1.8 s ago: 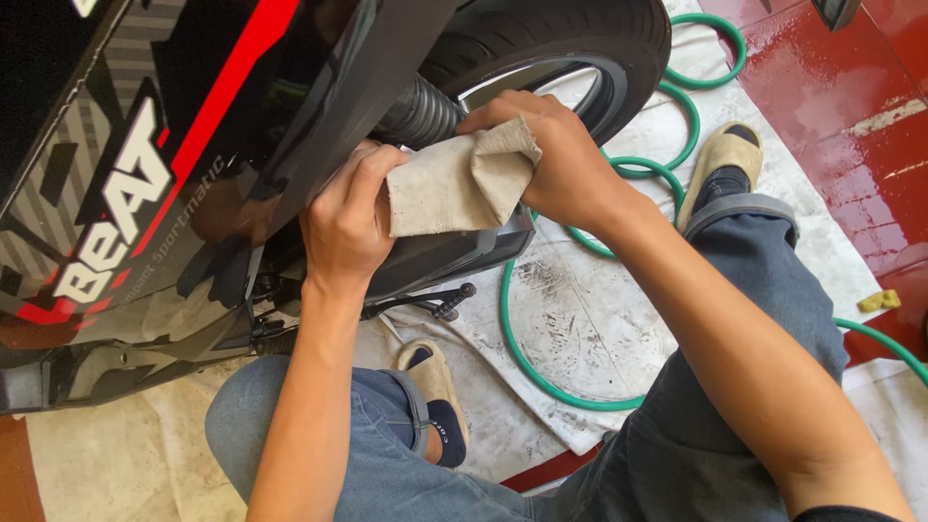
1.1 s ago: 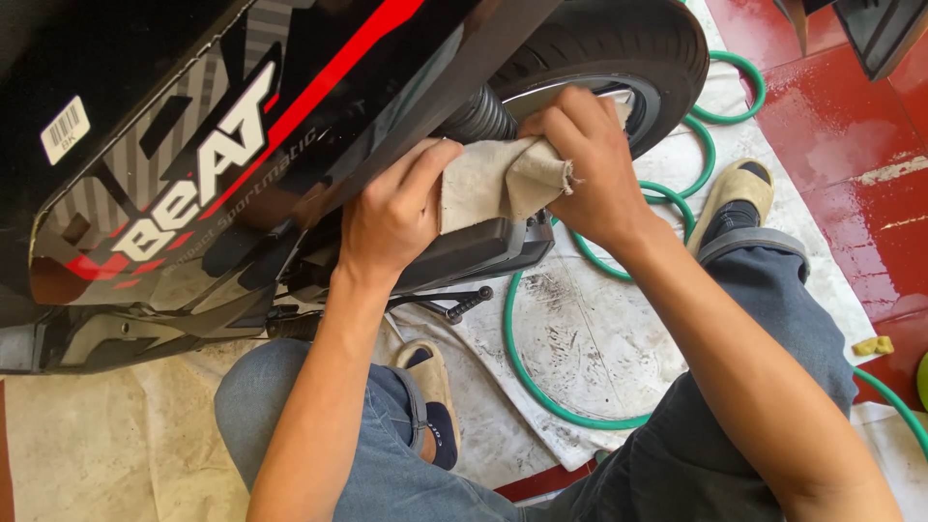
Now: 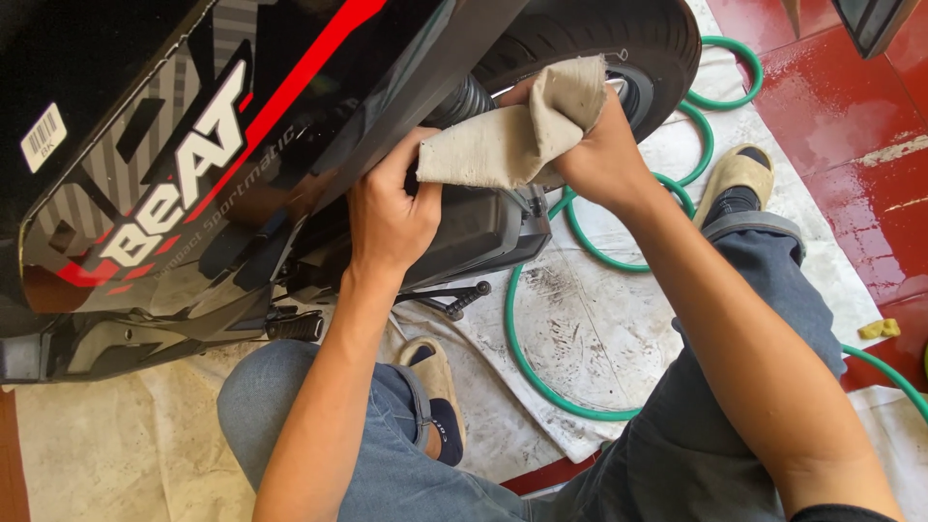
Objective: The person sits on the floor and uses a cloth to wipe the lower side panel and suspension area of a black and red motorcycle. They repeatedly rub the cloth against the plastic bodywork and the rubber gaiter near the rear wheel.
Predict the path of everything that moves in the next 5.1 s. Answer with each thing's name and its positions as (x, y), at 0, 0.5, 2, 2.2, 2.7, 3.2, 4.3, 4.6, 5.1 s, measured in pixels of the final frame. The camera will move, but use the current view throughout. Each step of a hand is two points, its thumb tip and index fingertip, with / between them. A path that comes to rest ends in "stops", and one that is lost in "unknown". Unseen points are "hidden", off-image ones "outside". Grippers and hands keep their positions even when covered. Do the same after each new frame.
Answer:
beige cleaning cloth: (522, 133) (524, 130) (529, 140) (535, 125) (528, 133) (517, 139) (530, 144) (533, 144) (529, 154)
left hand: (432, 156)/(446, 142) (465, 152)/(436, 117) (445, 164)/(461, 148) (444, 149)/(446, 135) (445, 142)/(449, 144) (436, 149)/(446, 145) (436, 168)/(449, 153) (424, 168)/(445, 148) (475, 180)/(454, 155)
right hand: (526, 119)/(507, 110) (533, 132)/(547, 135) (524, 173)/(517, 135) (528, 157)/(531, 124) (519, 161)/(531, 147) (525, 166)/(523, 155) (524, 169)/(530, 146) (524, 166)/(522, 152) (519, 181)/(543, 163)

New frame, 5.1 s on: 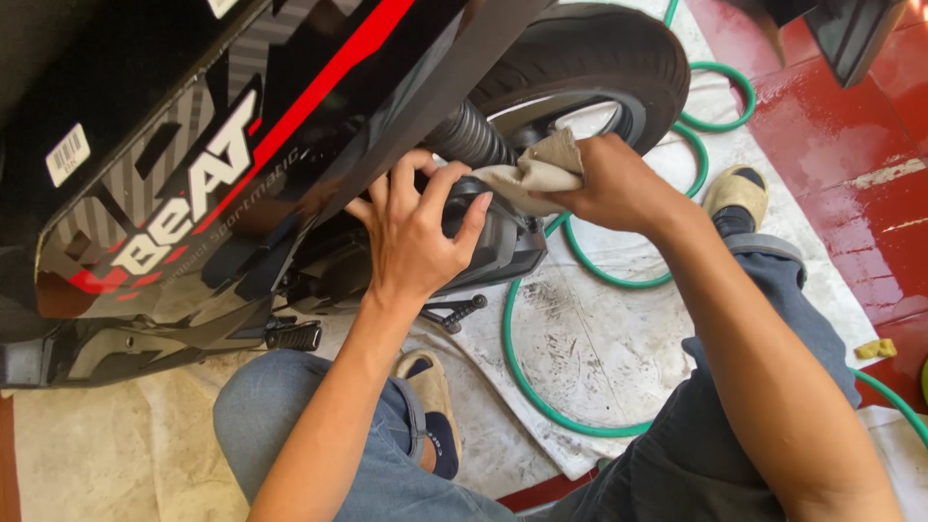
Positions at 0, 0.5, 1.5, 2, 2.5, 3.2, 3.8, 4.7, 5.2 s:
beige cleaning cloth: (535, 174) (537, 175) (555, 146) (579, 114) (542, 164) (517, 178) (513, 184) (523, 177) (525, 172)
left hand: (483, 198)/(463, 174) (474, 187)/(463, 181) (488, 201)/(464, 173) (506, 206)/(469, 154) (464, 172)/(474, 162) (456, 166)/(470, 162) (459, 173)/(459, 165) (473, 171)/(468, 164) (465, 169)/(460, 164)
right hand: (524, 199)/(548, 183) (515, 196)/(559, 176) (563, 156)/(536, 136) (567, 111)/(562, 93) (550, 178)/(532, 150) (519, 189)/(520, 171) (508, 194)/(520, 196) (522, 191)/(528, 192) (512, 188)/(543, 196)

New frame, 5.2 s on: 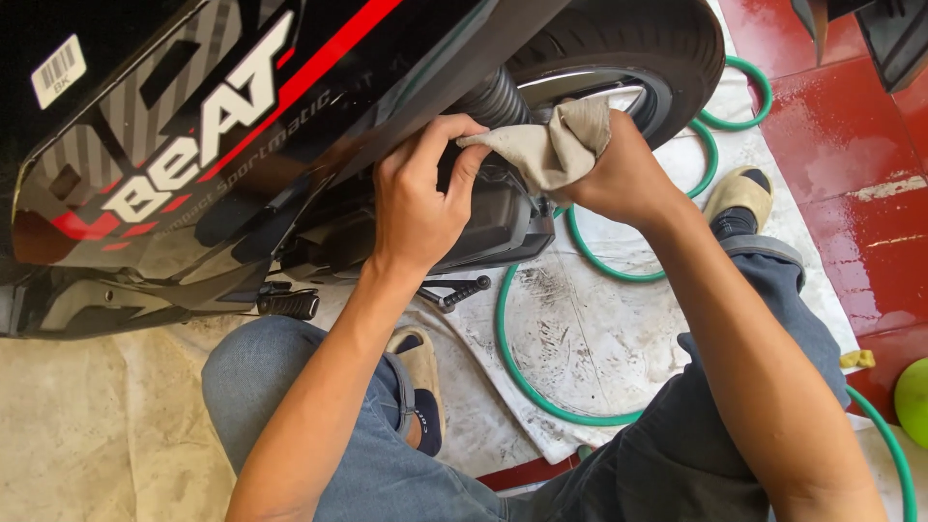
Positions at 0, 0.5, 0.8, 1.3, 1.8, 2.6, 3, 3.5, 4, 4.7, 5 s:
beige cleaning cloth: (551, 146) (536, 161) (540, 157) (541, 153) (549, 145) (552, 156) (546, 165) (546, 164) (584, 237) (648, 112) (576, 163)
left hand: (489, 138)/(484, 131) (479, 141)/(473, 140) (466, 137)/(468, 137) (477, 136)/(475, 133) (477, 137)/(472, 127) (497, 161)/(494, 142) (516, 183)/(508, 153) (532, 175)/(522, 153) (532, 174)/(518, 150) (530, 183)/(505, 165) (523, 188)/(495, 150)
right hand: (532, 165)/(566, 176) (542, 190)/(544, 179) (554, 188)/(558, 182) (574, 164)/(563, 170) (536, 168)/(558, 168) (548, 177)/(565, 176) (551, 186)/(552, 177) (532, 198)/(555, 177) (595, 260)/(588, 234) (646, 141)/(642, 101) (573, 168)/(544, 124)

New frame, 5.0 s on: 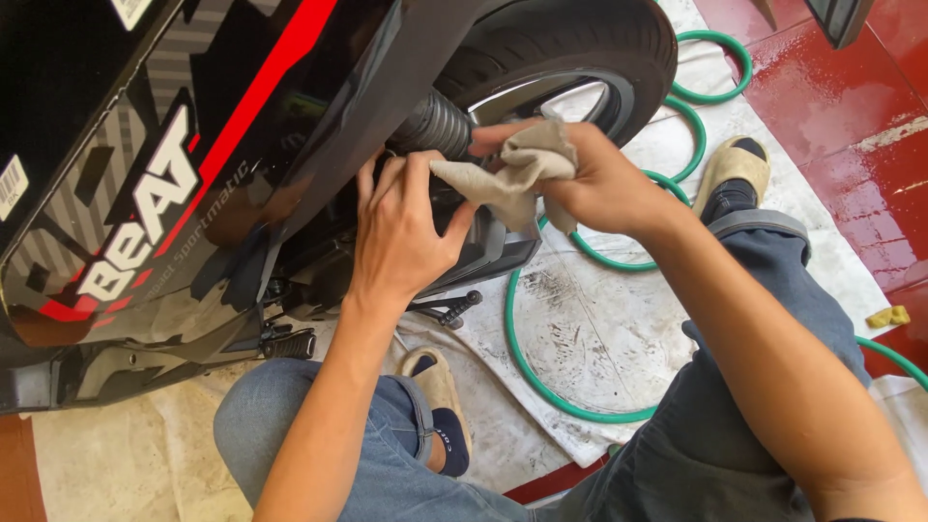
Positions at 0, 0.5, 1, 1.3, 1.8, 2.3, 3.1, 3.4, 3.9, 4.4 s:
beige cleaning cloth: (515, 171) (517, 171) (539, 147) (534, 146) (536, 146) (534, 139) (527, 147) (512, 162) (503, 152) (508, 171)
left hand: (475, 200)/(442, 169) (485, 206)/(448, 168) (482, 197)/(446, 180) (492, 204)/(443, 175) (459, 195)/(433, 163) (440, 199)/(427, 182) (450, 196)/(436, 165) (450, 183)/(454, 162) (451, 177)/(457, 156) (459, 180)/(471, 168)
right hand: (512, 176)/(479, 139) (519, 162)/(496, 141) (560, 138)/(520, 122) (538, 131)/(518, 118) (531, 118)/(518, 111) (535, 112)/(527, 98) (517, 118)/(501, 108) (500, 138)/(490, 121) (499, 143)/(497, 122) (513, 191)/(504, 167)

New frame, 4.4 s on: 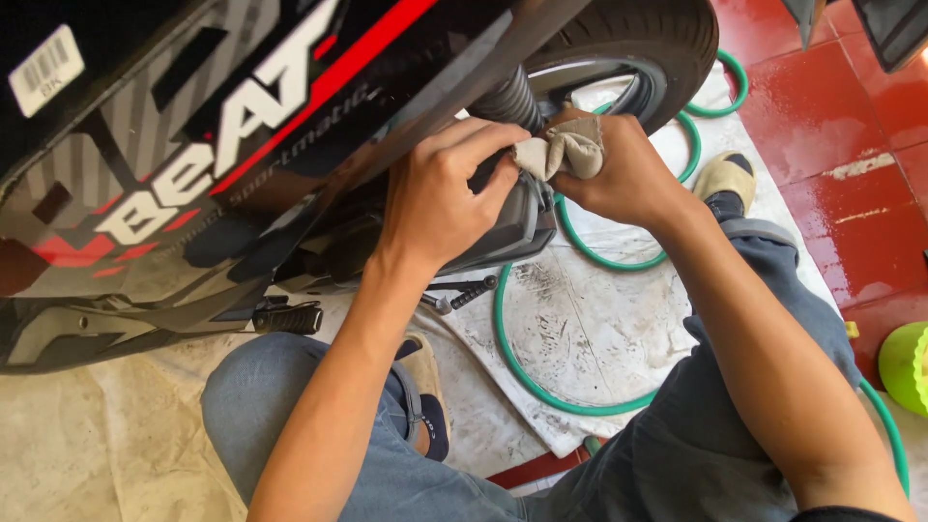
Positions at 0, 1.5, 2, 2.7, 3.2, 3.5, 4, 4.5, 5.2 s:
beige cleaning cloth: (560, 151) (529, 145) (567, 147) (550, 169) (544, 178) (552, 176) (553, 174) (549, 176) (629, 184)
left hand: (512, 153)/(531, 140) (462, 137)/(474, 122) (495, 183)/(502, 141) (500, 185)/(492, 153) (518, 185)/(502, 136) (524, 184)/(496, 143) (517, 181)/(491, 144) (524, 192)/(499, 148) (521, 187)/(491, 154)
right hand: (553, 174)/(546, 148) (549, 140)/(565, 146) (597, 158)/(570, 146) (565, 190)/(524, 139) (559, 190)/(514, 164) (556, 178)/(515, 163) (540, 177)/(507, 163) (530, 205)/(523, 188) (611, 180)/(615, 188)

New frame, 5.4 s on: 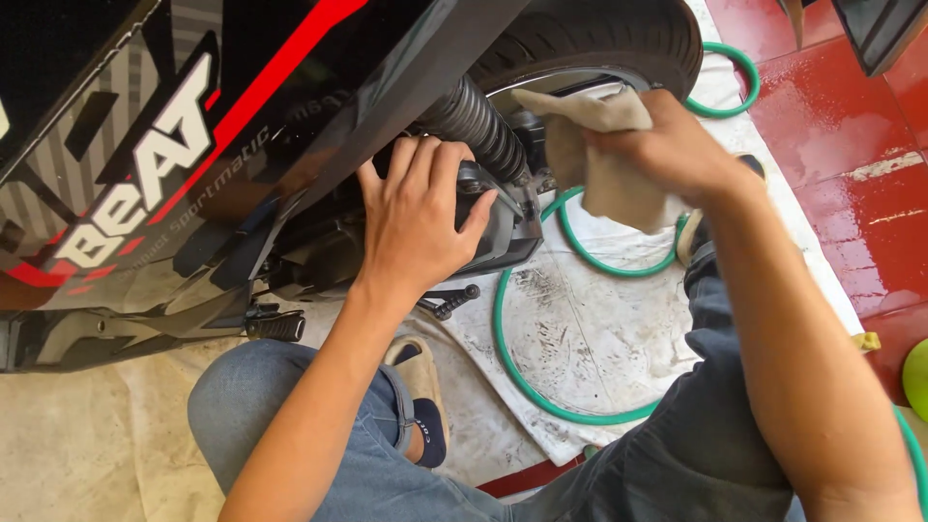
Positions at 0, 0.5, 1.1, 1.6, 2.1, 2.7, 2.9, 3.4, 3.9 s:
beige cleaning cloth: (597, 149) (542, 192) (577, 171) (526, 155) (524, 160) (522, 157) (523, 153) (522, 162) (518, 159)
left hand: (490, 195)/(465, 167) (486, 191)/(464, 161) (518, 217)/(496, 148) (454, 160)/(473, 139) (463, 160)/(474, 143) (454, 146)/(470, 137) (458, 148)/(471, 134) (454, 143)/(470, 132) (452, 141)/(472, 134)
right hand: (595, 138)/(593, 144) (503, 206)/(516, 197) (581, 154)/(546, 124) (519, 184)/(515, 125) (535, 164)/(562, 160) (530, 177)/(536, 151) (525, 154)/(536, 139) (529, 167)/(536, 151) (525, 153)/(532, 143)

